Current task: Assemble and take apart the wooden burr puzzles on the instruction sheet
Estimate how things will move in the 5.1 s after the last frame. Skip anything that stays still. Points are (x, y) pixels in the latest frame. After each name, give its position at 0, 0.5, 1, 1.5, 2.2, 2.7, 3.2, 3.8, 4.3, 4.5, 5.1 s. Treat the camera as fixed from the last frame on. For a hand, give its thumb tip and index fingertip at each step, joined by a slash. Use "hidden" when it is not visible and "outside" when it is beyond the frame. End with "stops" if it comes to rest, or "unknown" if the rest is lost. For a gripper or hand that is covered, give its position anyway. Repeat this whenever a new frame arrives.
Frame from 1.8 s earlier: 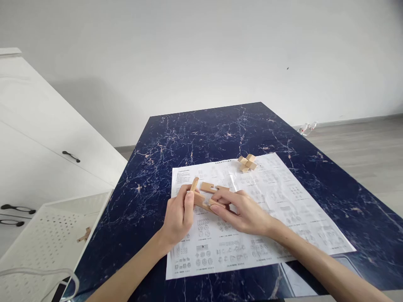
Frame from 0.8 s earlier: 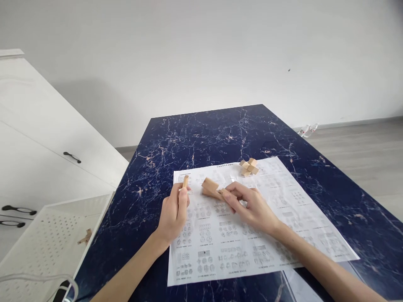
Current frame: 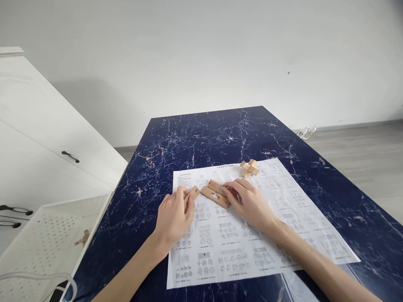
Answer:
brown wooden slat with oval slot: (193, 195) (193, 203) (196, 209) (199, 210) (180, 202) (166, 196) stops
brown notched wooden slat: (215, 197) (215, 206) (208, 209) (205, 207) (182, 190) (172, 190) stops
brown notched wooden slat: (218, 188) (216, 195) (216, 204) (209, 204) (187, 186) (178, 186) stops
pale notched wooden block: (249, 168) (249, 168) (249, 168) (249, 168) (248, 169) (250, 168) (221, 185) (209, 212) (215, 228) (216, 228) (209, 215)
pale notched wooden block: (248, 169) (248, 169) (248, 169) (248, 169) (246, 169) (247, 168) (222, 184) (210, 211) (218, 230) (218, 230) (211, 216)
pale wooden key block with thin neck: (249, 169) (249, 169) (249, 169) (249, 169) (247, 170) (249, 169) (220, 185) (207, 212) (212, 227) (212, 228) (207, 216)
left hand: (191, 196)/(189, 198) (194, 197)/(191, 195) (200, 203)/(199, 198) (211, 210)/(212, 190) (193, 191)/(188, 177) (200, 202)/(202, 192) (209, 211)/(204, 190) (221, 237)/(213, 197) (224, 251)/(225, 211) (224, 252)/(225, 213) (214, 225)/(214, 199)
right hand: (227, 189)/(223, 191) (221, 198)/(221, 198) (216, 222)/(216, 208) (221, 209)/(210, 201) (243, 179)/(239, 174) (246, 173)/(251, 169) (227, 189)/(227, 186) (216, 219)/(213, 212) (219, 231)/(215, 234) (220, 230)/(221, 234) (217, 226)/(217, 205)

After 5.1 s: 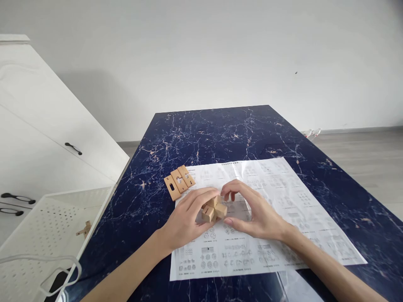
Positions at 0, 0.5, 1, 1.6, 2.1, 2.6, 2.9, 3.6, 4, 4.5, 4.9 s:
pale notched wooden block: (214, 210) (217, 202) (220, 212) (222, 220) (222, 212) (221, 210) (224, 209) (222, 214) (222, 214) (222, 214) (215, 198)
pale notched wooden block: (216, 211) (218, 200) (224, 206) (228, 215) (226, 205) (225, 203) (233, 209) (231, 213) (231, 211) (231, 211) (215, 203)
pale wooden key block with thin neck: (212, 211) (212, 201) (214, 207) (215, 215) (214, 203) (213, 201) (219, 201) (215, 208) (214, 208) (215, 206) (212, 202)
left hand: (218, 220)/(220, 193) (222, 224)/(212, 181) (226, 232)/(223, 191) (229, 244)/(229, 200) (230, 231)/(219, 192) (229, 228)/(218, 194) (229, 238)/(221, 188) (231, 243)/(225, 197) (231, 241)/(223, 194) (228, 237)/(224, 195) (218, 214)/(220, 191)
right hand: (223, 220)/(223, 199) (224, 205)/(223, 205) (221, 219)/(227, 225) (224, 226)/(224, 227) (225, 211)/(217, 208) (223, 210)/(219, 210) (223, 218)/(227, 226) (222, 224)/(226, 231) (221, 225)/(227, 231) (224, 226)/(228, 234) (224, 206)/(229, 226)

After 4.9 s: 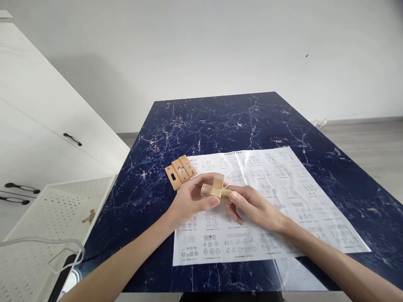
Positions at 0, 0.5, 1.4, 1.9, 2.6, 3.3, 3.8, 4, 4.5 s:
pale notched wooden block: (217, 187) (221, 195) (221, 194) (223, 194) (183, 167) stops
pale notched wooden block: (217, 192) (218, 189) (212, 189) (210, 200) (216, 183) (213, 189) (217, 195) (223, 204) (226, 208)
pale wooden key block with thin neck: (214, 191) (228, 195) (226, 194) (205, 201) (223, 187) (225, 192) (228, 197) (222, 193) (224, 191)
left hand: (221, 203)/(222, 180) (224, 218)/(226, 183) (227, 213)/(224, 181) (228, 215)/(224, 179) (191, 174)/(182, 157) (216, 192)/(209, 195) (221, 203)/(217, 200) (224, 210)/(223, 202) (225, 207)/(225, 206)
right hand: (226, 195)/(231, 214) (230, 200)/(246, 209) (226, 200)/(238, 205) (219, 207)/(230, 211) (224, 192)/(238, 199) (223, 197)/(229, 202) (227, 199)/(243, 208) (226, 192)/(245, 205) (225, 183)/(244, 204)

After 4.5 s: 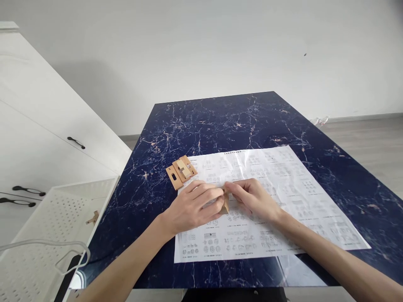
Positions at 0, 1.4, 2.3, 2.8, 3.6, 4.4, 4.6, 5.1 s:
pale notched wooden block: (224, 205) (173, 174) (178, 174) stops
pale wooden key block with thin neck: (223, 190) (226, 174) (191, 176) (173, 177) stops
left hand: (224, 205)/(224, 204) (175, 162)/(174, 162) (166, 163)/(173, 162) (169, 160)/(175, 165) (205, 193)/(203, 200) (217, 206)/(209, 213) stops
right hand: (224, 182)/(243, 201) (234, 169)/(248, 194) (224, 186)/(237, 203) (224, 186)/(238, 203) (223, 187)/(237, 203) (224, 185)/(237, 201) (226, 180)/(239, 197) (232, 171)/(244, 187)

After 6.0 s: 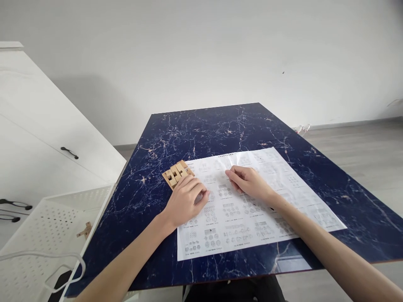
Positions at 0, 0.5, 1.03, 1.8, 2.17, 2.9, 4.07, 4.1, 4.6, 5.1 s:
brown wooden slat with oval slot: (169, 180) hidden hidden (181, 181) (181, 181) hidden hidden hidden hidden hidden
brown notched wooden slat: (178, 174) hidden hidden (182, 173) (182, 174) (187, 176) (184, 173) (184, 173) (184, 170) (186, 173)
pale notched wooden block: (181, 169) (183, 171) (185, 171) (198, 165) stops
pale notched wooden block: (176, 174) (177, 175) (179, 175) stops
left hand: (208, 191)/(203, 197) (193, 180)/(177, 160) (193, 179)/(180, 161) (193, 179)/(179, 162) (193, 180)/(180, 163) (194, 179)/(182, 161) (196, 184)/(181, 163) (196, 184)/(181, 162) (197, 179)/(181, 158) (189, 194)/(180, 157)

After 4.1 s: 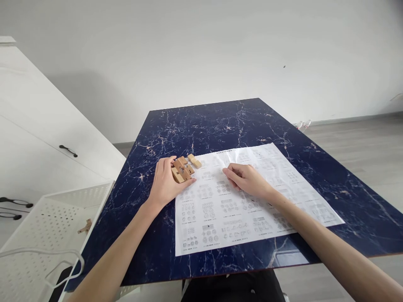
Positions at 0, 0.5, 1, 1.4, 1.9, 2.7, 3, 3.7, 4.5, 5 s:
brown wooden slat with oval slot: hidden hidden hidden hidden hidden (185, 173) (185, 172) (206, 191) (200, 183) (205, 186)
brown notched wooden slat: (181, 169) (182, 167) (184, 169) (184, 169) (184, 169) (190, 168) (190, 167) (214, 187) (208, 191) (208, 191)
brown notched wooden slat: (186, 165) (186, 165) (186, 165) (186, 165) (186, 165) (192, 165) (195, 167) (219, 186) (229, 178) (227, 177)
pale wooden key block with thin neck: hidden hidden (170, 176) (168, 173) (157, 173) (152, 180) stops
left hand: (194, 180)/(179, 159) (195, 175)/(178, 154) (187, 190)/(177, 154) (180, 183)/(172, 153) (181, 173)/(171, 151) (199, 179)/(187, 157) (198, 177)/(187, 158) (217, 206)/(215, 170) (213, 195)/(210, 167) (219, 205)/(212, 169)
right hand: (223, 169)/(234, 183) (223, 170)/(234, 183) (223, 170)/(233, 184) (223, 170)/(234, 183) (223, 171)/(234, 184) (223, 170)/(234, 184) (222, 170)/(234, 184) (219, 178)/(228, 188) (224, 169)/(232, 180) (225, 169)/(231, 179)

